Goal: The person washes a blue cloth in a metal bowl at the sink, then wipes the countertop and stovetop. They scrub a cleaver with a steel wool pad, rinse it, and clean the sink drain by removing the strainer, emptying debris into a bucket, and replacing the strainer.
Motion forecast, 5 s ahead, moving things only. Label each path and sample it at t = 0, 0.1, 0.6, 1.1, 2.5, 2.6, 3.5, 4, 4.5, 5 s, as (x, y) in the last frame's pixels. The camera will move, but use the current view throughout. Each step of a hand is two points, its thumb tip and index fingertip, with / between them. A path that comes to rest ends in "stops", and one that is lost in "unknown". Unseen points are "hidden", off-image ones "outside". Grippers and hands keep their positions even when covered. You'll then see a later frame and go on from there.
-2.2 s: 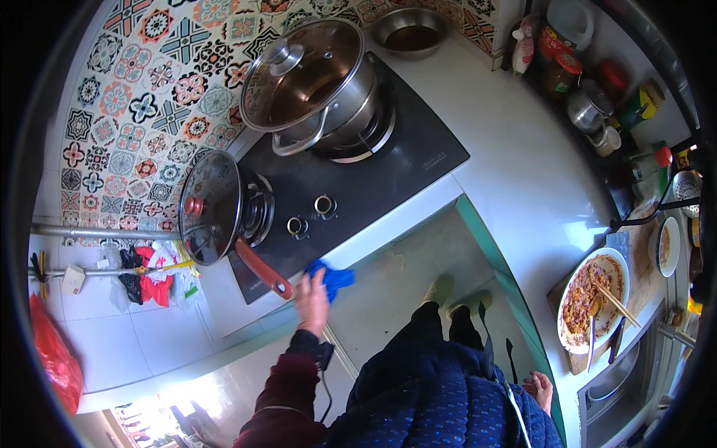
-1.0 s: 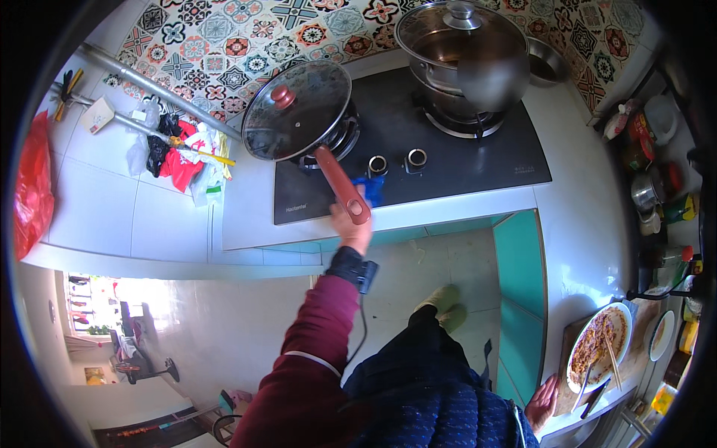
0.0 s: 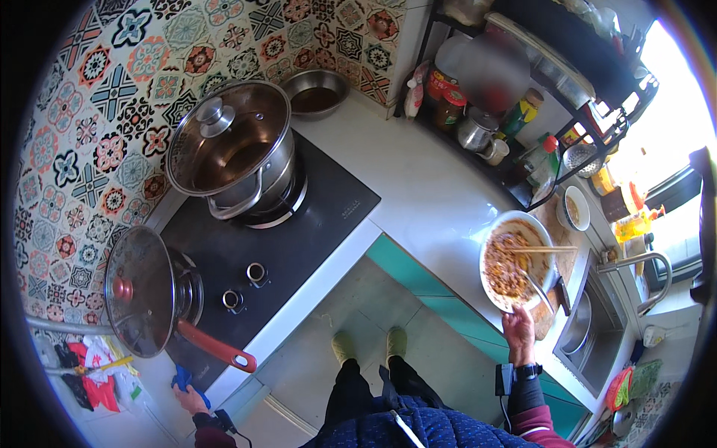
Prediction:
blue cloth: (185, 381) (185, 383) (239, 386) (306, 307) (451, 281) (433, 253) (554, 352) (567, 286) (581, 256) (555, 331)
large white bowl of meat filling with utensils: (516, 262) (497, 245) (400, 168) (372, 143) (380, 142) stops
cleaver with dark handle: (557, 282) (557, 282) (557, 282) (557, 282) (534, 265) (539, 282) (563, 407) (563, 421) (573, 406) (582, 413)
left hand: (186, 387)/(174, 384) (188, 389)/(175, 384) (242, 386)/(224, 378) (313, 320)/(300, 307) (436, 294)/(450, 295) (422, 273)/(438, 266) (549, 350)/(560, 344) (569, 280)/(570, 273) (574, 263)/(581, 260) (551, 340)/(559, 328)
right hand: (515, 305)/(513, 301) (504, 289)/(502, 286) (418, 200)/(413, 197) (392, 172)/(391, 167) (552, 307)/(558, 298) (555, 330)/(560, 323) (529, 440)/(534, 438) outside (544, 441)/(548, 440) (552, 443)/(556, 442)

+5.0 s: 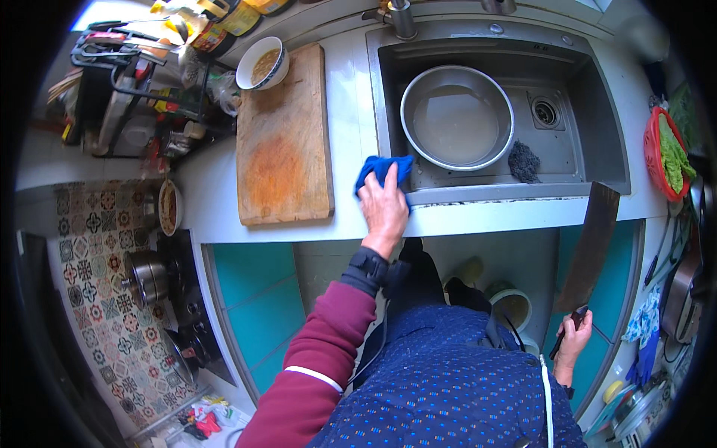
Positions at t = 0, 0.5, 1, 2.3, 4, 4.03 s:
blue cloth: (384, 171) (494, 190) (478, 209) (622, 155) (634, 71) (627, 62)
cleaver with dark handle: (589, 253) (618, 282) (615, 324) (654, 292) (665, 174) (665, 174)
red colander with lettuce: (669, 153) (669, 153) (669, 153) (669, 153) (686, 234) (688, 237)
left hand: (390, 187)/(391, 163) (493, 211)/(501, 187) (456, 229)/(467, 228) (619, 159)/(623, 157) (637, 65)/(638, 54) (630, 64)/(631, 54)
right hand: (567, 316)/(574, 313) (582, 337)/(588, 334) (561, 367)/(567, 366) (622, 333)/(622, 332) (671, 284)/(663, 274) (671, 290)/(663, 280)

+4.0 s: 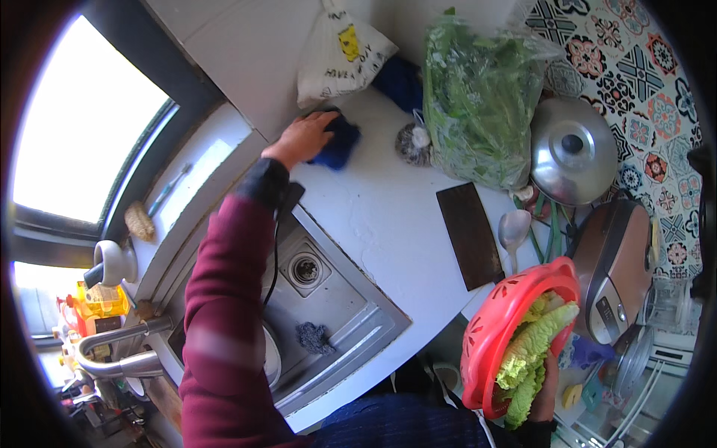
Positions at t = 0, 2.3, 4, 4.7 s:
blue cloth: (335, 140) (273, 196) (245, 203) (307, 179)
red colander with lettuce: (520, 336) hidden hidden (477, 331)
left hand: (339, 141)/(337, 117) (287, 216)/(277, 200) (274, 190)/(270, 184) (296, 183)/(302, 175)

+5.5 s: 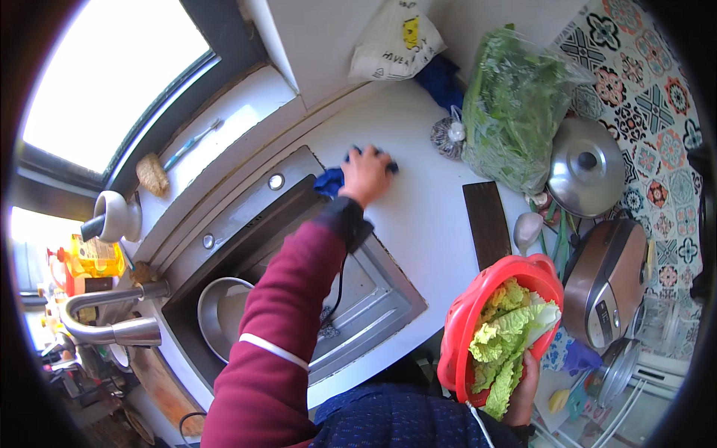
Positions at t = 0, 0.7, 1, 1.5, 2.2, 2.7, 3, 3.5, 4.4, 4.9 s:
blue cloth: (342, 177) (265, 324) (294, 346) (322, 325) (325, 312) (272, 344) (305, 359) (335, 330) (336, 286) (339, 305)
red colander with lettuce: (501, 330) (394, 178) (384, 188) stops
left hand: (384, 176)/(386, 166) (256, 328)/(255, 311) (271, 351)/(276, 333) (320, 346)/(264, 315) (258, 353)/(253, 329) (278, 381)/(280, 373) (292, 396)/(290, 382) (296, 312)/(309, 288) (346, 286)/(332, 282) (312, 280)/(337, 278)
right hand: (528, 352)/(523, 336) (441, 194)/(439, 188) (354, 328)/(345, 270) (315, 320)/(300, 297) (400, 258)/(392, 240) (298, 294)/(269, 318) (319, 312)/(301, 324) (349, 332)/(336, 335) (330, 320)/(337, 298) (337, 310)/(336, 307)

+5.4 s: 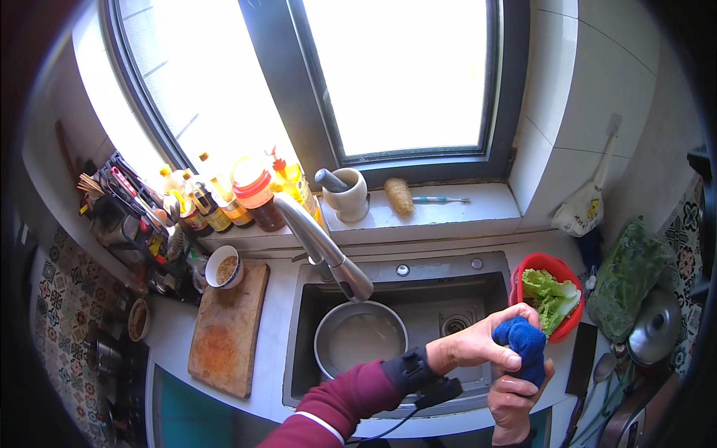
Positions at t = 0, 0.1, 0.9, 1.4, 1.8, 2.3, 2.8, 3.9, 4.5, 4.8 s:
blue cloth: (522, 347) (517, 351) (490, 352) (466, 363) (420, 337) (376, 376) (424, 386) (278, 351) (267, 355) (267, 355)
cleaver with dark handle: (581, 364) (581, 364) (581, 364) (581, 364) (581, 364) (577, 361) (583, 398) (457, 370) (437, 372) (449, 368)
left hand: (522, 357)/(537, 324) (528, 355)/(531, 328) (493, 352)/(489, 348) (479, 362)/(475, 354) (433, 325)/(432, 326) (383, 363)/(399, 367) (440, 381)/(440, 366) (291, 350)/(285, 331) (407, 354)/(413, 362) (398, 359)/(403, 353)
right hand: (551, 353)/(515, 349) (541, 362)/(507, 358) (464, 369)/(473, 361) (456, 373)/(465, 365) (488, 383)/(498, 361) (565, 415)/(577, 401) outside/(570, 447) (467, 425)/(481, 408) (449, 419)/(463, 406) (459, 415)/(471, 403)

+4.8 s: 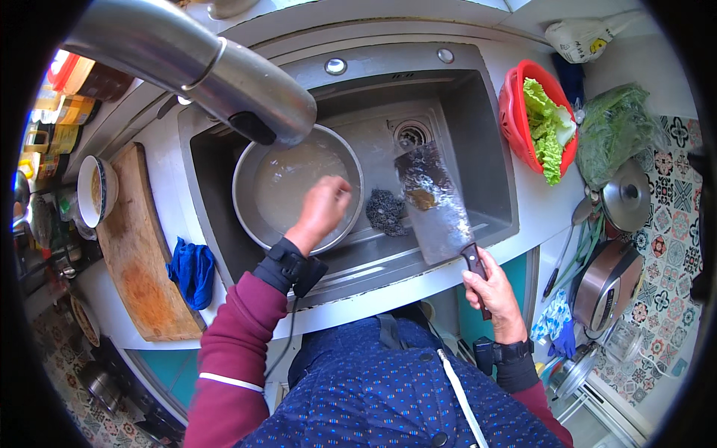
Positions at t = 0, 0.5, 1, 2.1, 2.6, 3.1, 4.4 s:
cleaver with dark handle: (436, 207) (468, 196) (428, 198) (427, 197) (434, 181) (444, 185) (431, 194)
steel wool pad: (385, 211) (404, 218) (309, 181) (422, 182) (441, 217) (436, 218) (435, 212)
left hand: (354, 198)/(358, 188) (390, 223)/(401, 207) (313, 186)/(307, 161) (422, 195)/(435, 172) (434, 237)/(448, 210) (418, 238)/(443, 211) (422, 229)/(447, 208)
right hand: (464, 273)/(468, 250) (489, 262)/(491, 246) (458, 270)/(460, 242) (450, 285)/(454, 240) (456, 273)/(461, 231) (461, 269)/(467, 229) (450, 278)/(452, 243)

